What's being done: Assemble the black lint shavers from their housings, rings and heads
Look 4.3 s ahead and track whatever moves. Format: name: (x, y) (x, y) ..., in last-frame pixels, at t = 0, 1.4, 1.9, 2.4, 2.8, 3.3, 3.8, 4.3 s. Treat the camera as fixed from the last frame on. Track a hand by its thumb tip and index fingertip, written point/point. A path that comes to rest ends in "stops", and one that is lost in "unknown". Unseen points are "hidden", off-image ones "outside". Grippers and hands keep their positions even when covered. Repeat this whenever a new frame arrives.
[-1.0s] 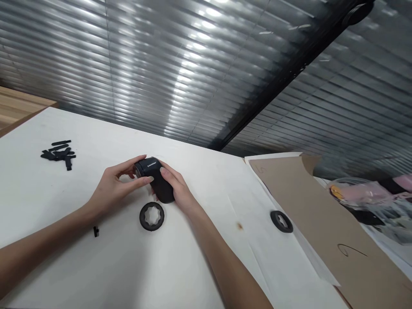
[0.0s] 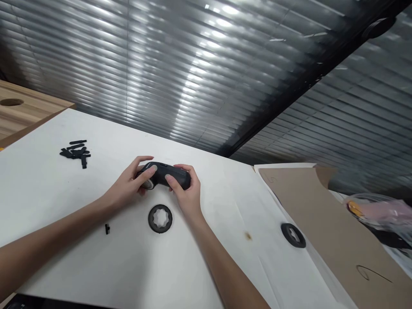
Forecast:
black lint shaver housing: (164, 175) (175, 194) (172, 191) (170, 189) (168, 191) (171, 196) (173, 199) (167, 192)
black toothed ring: (160, 218) hidden hidden hidden (149, 176) (164, 178) stops
left hand: (157, 165)/(152, 160) (170, 221)/(172, 182) (125, 289)/(148, 247) unknown
right hand: (166, 174)/(173, 170) (202, 165)/(194, 178) (199, 160)/(190, 173) (196, 160)/(185, 172) (193, 160)/(183, 171) (192, 162)/(184, 175) (201, 162)/(188, 176) (218, 164)/(197, 180)

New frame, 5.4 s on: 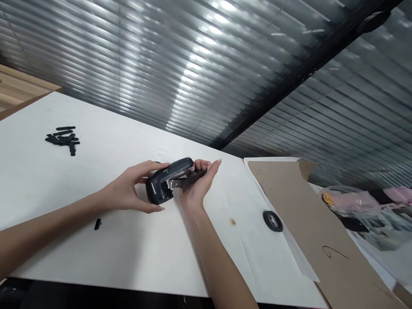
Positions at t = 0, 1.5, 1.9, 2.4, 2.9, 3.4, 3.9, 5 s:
black lint shaver housing: (167, 179) (167, 167) (156, 162) (157, 166) (154, 170) (152, 168) (152, 161) (143, 132)
black rounded battery cover: hidden hidden (174, 161) (175, 165) (173, 167) (177, 167) (190, 162) (181, 163)
left hand: (160, 207)/(172, 164) (159, 188)/(163, 151) (159, 179)/(157, 156) (159, 182)/(158, 157) (156, 183)/(157, 160) (156, 182)/(157, 159) (155, 175)/(151, 154) (133, 120)/(139, 129)
right hand: (221, 155)/(203, 171) (185, 153)/(180, 156) (169, 161)/(173, 151) (170, 157)/(167, 164) (164, 160)/(166, 167) (168, 158)/(169, 168) (188, 151)/(189, 157) (142, 168)/(149, 175)

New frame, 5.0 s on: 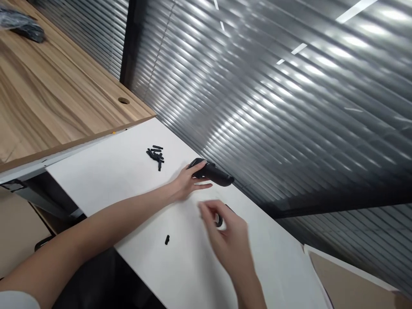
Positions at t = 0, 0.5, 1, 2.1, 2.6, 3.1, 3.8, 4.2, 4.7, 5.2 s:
black lint shaver housing: (210, 173) (203, 177) (196, 181) (196, 189) (197, 193) (197, 194) (194, 192) (187, 184) (185, 177) (184, 175)
thin black plastic strip: hidden hidden (211, 200) (201, 199) hidden hidden hidden (188, 214) (188, 214) (158, 227)
right hand: (206, 208)/(205, 215) (158, 166)/(156, 162) (212, 200)/(215, 200) (202, 201)/(201, 212) (194, 206)/(200, 222) (206, 209)/(205, 214) (194, 212)/(203, 211) (223, 210)/(223, 210) (197, 217)/(195, 218) (163, 227)/(161, 235)

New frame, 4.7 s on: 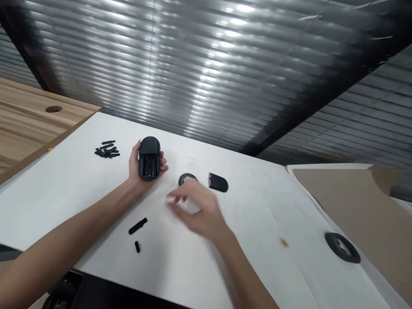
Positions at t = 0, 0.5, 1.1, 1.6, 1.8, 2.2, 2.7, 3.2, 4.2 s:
black lint shaver housing: (149, 159) (149, 158) (156, 162) (165, 170) stops
thin black plastic strip: (138, 226) (137, 220) (171, 188) (169, 183) (169, 184) (168, 184) hidden hidden hidden
left hand: (142, 138)/(157, 146) (141, 138)/(157, 145) (153, 139)/(164, 154) (169, 146)/(174, 163) (170, 146)/(174, 164) (170, 145)/(175, 164) (169, 146)/(173, 162) (168, 145)/(173, 164) (162, 145)/(173, 162)
right hand: (170, 192)/(171, 193) (144, 217)/(147, 225) (179, 188)/(174, 191) (175, 187)/(168, 187) (176, 187)/(169, 188) (172, 190)/(165, 184) (171, 191)/(168, 180) (172, 188)/(169, 176) (168, 187)/(181, 179)

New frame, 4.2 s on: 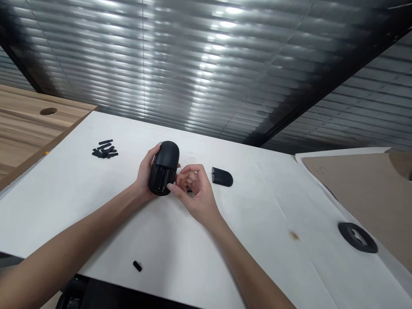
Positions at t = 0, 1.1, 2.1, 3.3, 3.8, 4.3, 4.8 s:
black lint shaver housing: (164, 168) (166, 171) (165, 171) (167, 159) (171, 158) (170, 160) (174, 163)
black rounded battery cover: (222, 177) (222, 177) (222, 177) (209, 164) (200, 172) (200, 172) (197, 173)
left hand: (161, 141)/(173, 159) (164, 146)/(177, 160) (161, 146)/(178, 159) (157, 140)/(170, 148) (169, 147)/(174, 151) (169, 152)/(173, 154) (176, 156)/(177, 158)
right hand: (170, 185)/(182, 176) (170, 182)/(183, 177) (174, 180)/(185, 175) (204, 169)/(211, 153) (194, 172)/(191, 162) (192, 171)/(190, 159) (187, 174)/(188, 162)

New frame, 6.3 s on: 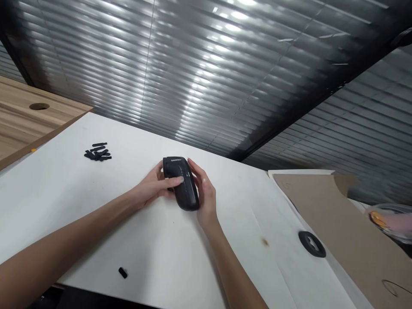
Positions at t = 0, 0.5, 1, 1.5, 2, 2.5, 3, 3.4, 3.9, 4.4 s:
black lint shaver housing: (182, 182) (150, 168) (171, 191) (165, 194) (172, 214) (171, 212) (165, 209) (168, 209) (168, 207) (170, 209)
black toothed ring: hidden (178, 187) (192, 172) (184, 179) (192, 198) (191, 196) (186, 195) (192, 196) (194, 195) (191, 193)
left hand: (185, 181)/(182, 167) (158, 152)/(160, 153) (180, 172)/(185, 169) (179, 173)/(185, 173) (188, 186)/(194, 182) (185, 180)/(187, 175) (181, 177)/(181, 171) (183, 178)/(186, 176) (183, 178)/(184, 171) (184, 177)/(182, 166)
right hand: (205, 177)/(186, 161) (168, 190)/(171, 179) (194, 175)/(188, 158) (189, 175)/(178, 165) (183, 176)/(173, 174) (186, 180)/(178, 186) (185, 182)/(184, 190) (188, 180)/(175, 178) (192, 180)/(180, 172) (186, 180)/(176, 172)

